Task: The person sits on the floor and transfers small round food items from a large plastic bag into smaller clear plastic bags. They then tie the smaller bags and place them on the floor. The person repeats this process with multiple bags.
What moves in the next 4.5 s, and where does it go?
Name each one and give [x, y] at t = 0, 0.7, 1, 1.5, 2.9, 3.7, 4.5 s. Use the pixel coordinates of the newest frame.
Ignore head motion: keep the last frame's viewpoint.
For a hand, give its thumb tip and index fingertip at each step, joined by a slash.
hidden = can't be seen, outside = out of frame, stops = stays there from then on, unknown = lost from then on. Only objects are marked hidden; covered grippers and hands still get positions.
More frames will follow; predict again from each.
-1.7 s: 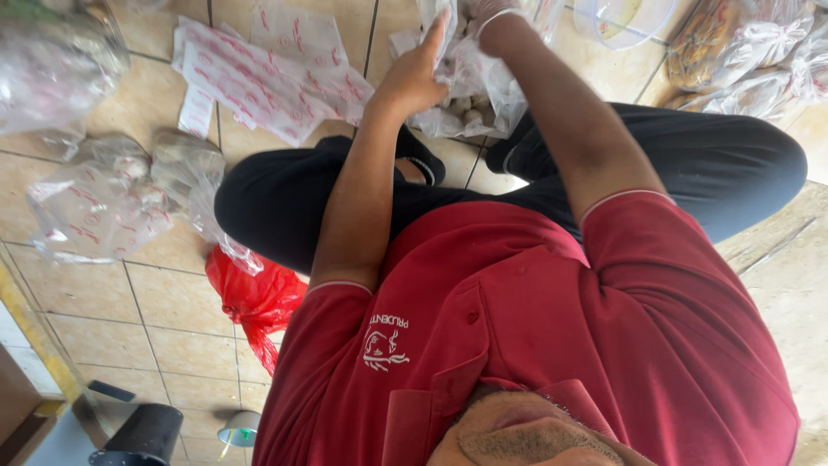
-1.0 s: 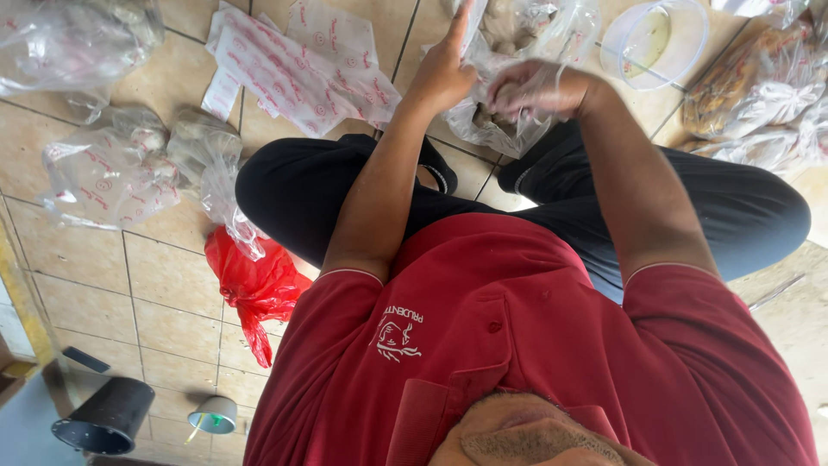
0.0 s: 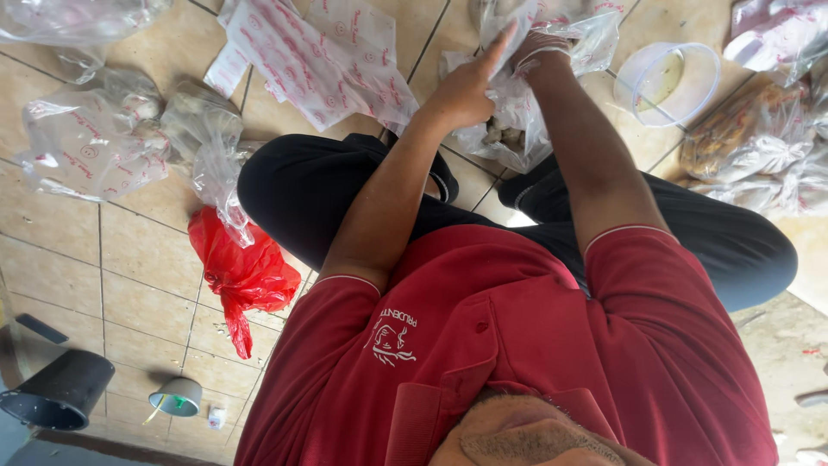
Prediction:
large clear plastic supply bag: [556, 28] [543, 77] [551, 81] [544, 61] [544, 54] [547, 73] [552, 68]
left hand: [482, 102]/[513, 15] [497, 70]/[494, 37] [490, 107]/[505, 48] [490, 117]/[520, 35] [489, 107]/[516, 22] [483, 87]/[489, 13] [473, 112]/[497, 27]
right hand: [509, 45]/[509, 30] [485, 163]/[482, 153] [490, 131]/[489, 120] [540, 64]/[549, 57] [545, 60]/[544, 49] [488, 119]/[490, 92] [528, 56]/[530, 49]

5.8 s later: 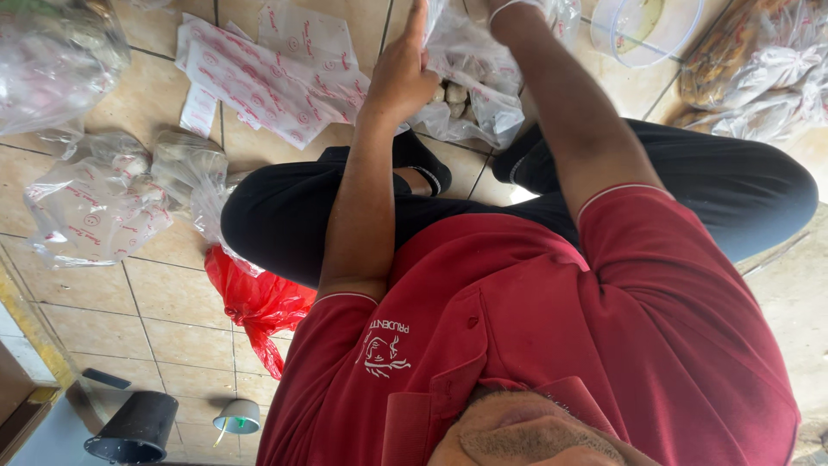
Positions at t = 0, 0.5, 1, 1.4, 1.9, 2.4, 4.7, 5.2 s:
large clear plastic supply bag: [498, 23] [511, 24] outside outside [509, 16] outside [499, 11] hidden
left hand: [424, 74]/outside [444, 59]/outside [450, 64]/outside [444, 65]/outside [444, 62]/outside [454, 68]/outside [436, 34]/outside unknown

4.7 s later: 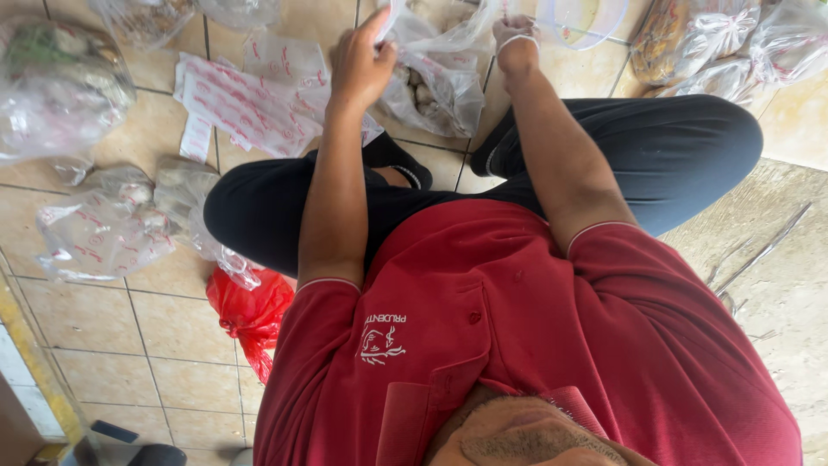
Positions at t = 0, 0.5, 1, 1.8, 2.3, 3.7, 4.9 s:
large clear plastic supply bag: [450, 23] hidden hidden hidden hidden outside outside
small clear bag of meatballs: [433, 93] [433, 93] [433, 93] [431, 84] [420, 47] [390, 59] [412, 52]

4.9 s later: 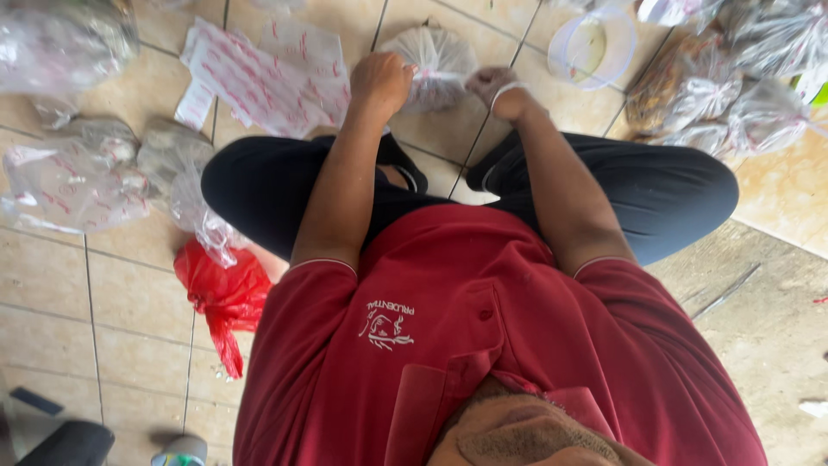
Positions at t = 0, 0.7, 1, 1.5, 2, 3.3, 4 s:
small clear bag of meatballs: [430, 67] [422, 70] [425, 66] [426, 72] [471, 45] [519, 36] [519, 36]
clear carrier bag with red smiley print: [303, 49] [303, 49] [303, 49] [303, 49] [304, 91] [442, 100] [536, 64]
left hand: [417, 63]/[404, 69] [438, 9]/[452, 33] [458, 81]/[475, 23] [449, 74]/[453, 59] [357, 45]/[320, 33] [388, 70]/outside [351, 14]/outside
right hand: [464, 77]/[464, 82] [451, 65]/[444, 68] [454, 73]/[450, 76] [457, 92]/[467, 51] [499, 17]/[514, 25] [453, 92]/[444, 84] [581, 90]/[552, 74]

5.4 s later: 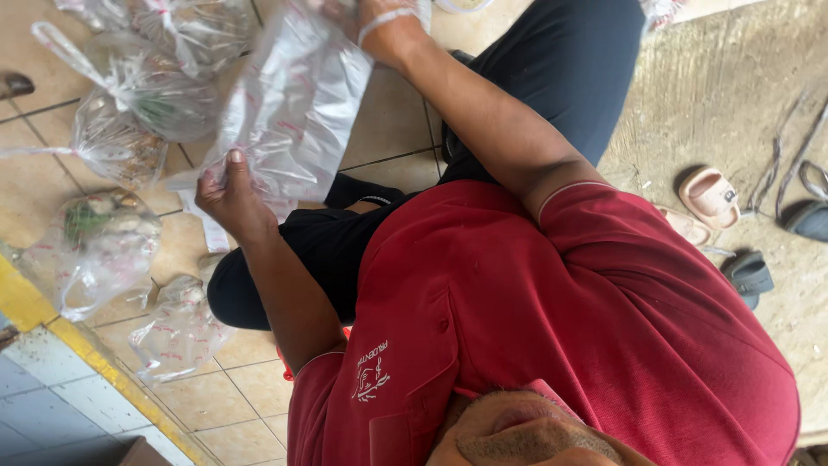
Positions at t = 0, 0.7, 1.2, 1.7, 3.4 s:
small clear bag of meatballs: [374, 20] [374, 20] [374, 20] [368, 33] [347, 90]
clear carrier bag with red smiley print: [291, 110] [301, 110] [335, 132] [289, 137] [365, 90]
left hand: [232, 153]/[234, 159] [307, 135]/[303, 144] [288, 138]/[260, 104] [275, 144]/[223, 121] unknown
right hand: [329, 20]/[334, 8] [327, 84]/[328, 64] [320, 81]/[317, 86] [393, 10]/outside [348, 43]/[337, 38]

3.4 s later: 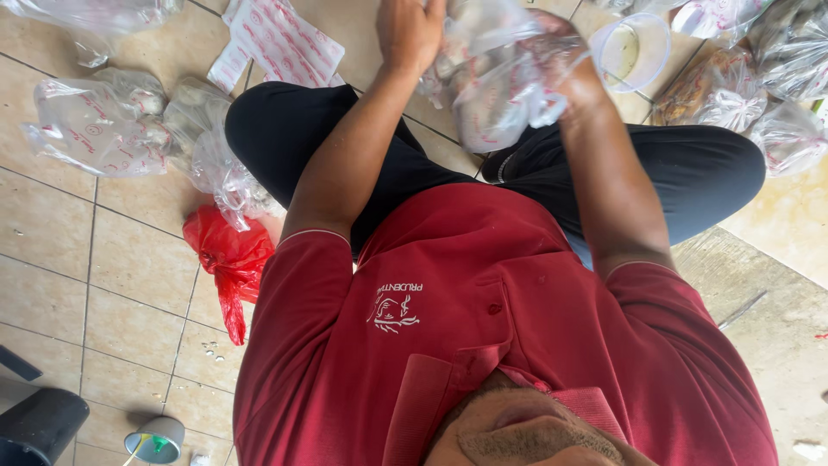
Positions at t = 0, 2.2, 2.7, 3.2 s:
small clear bag of meatballs: [485, 65] [467, 53] stops
clear carrier bag with red smiley print: [502, 78] [467, 41] [467, 41] [480, 49]
right hand: [529, 33]/[522, 21] [562, 71]/[601, 8] [541, 24]/[541, 15] [543, 42]/[544, 39]

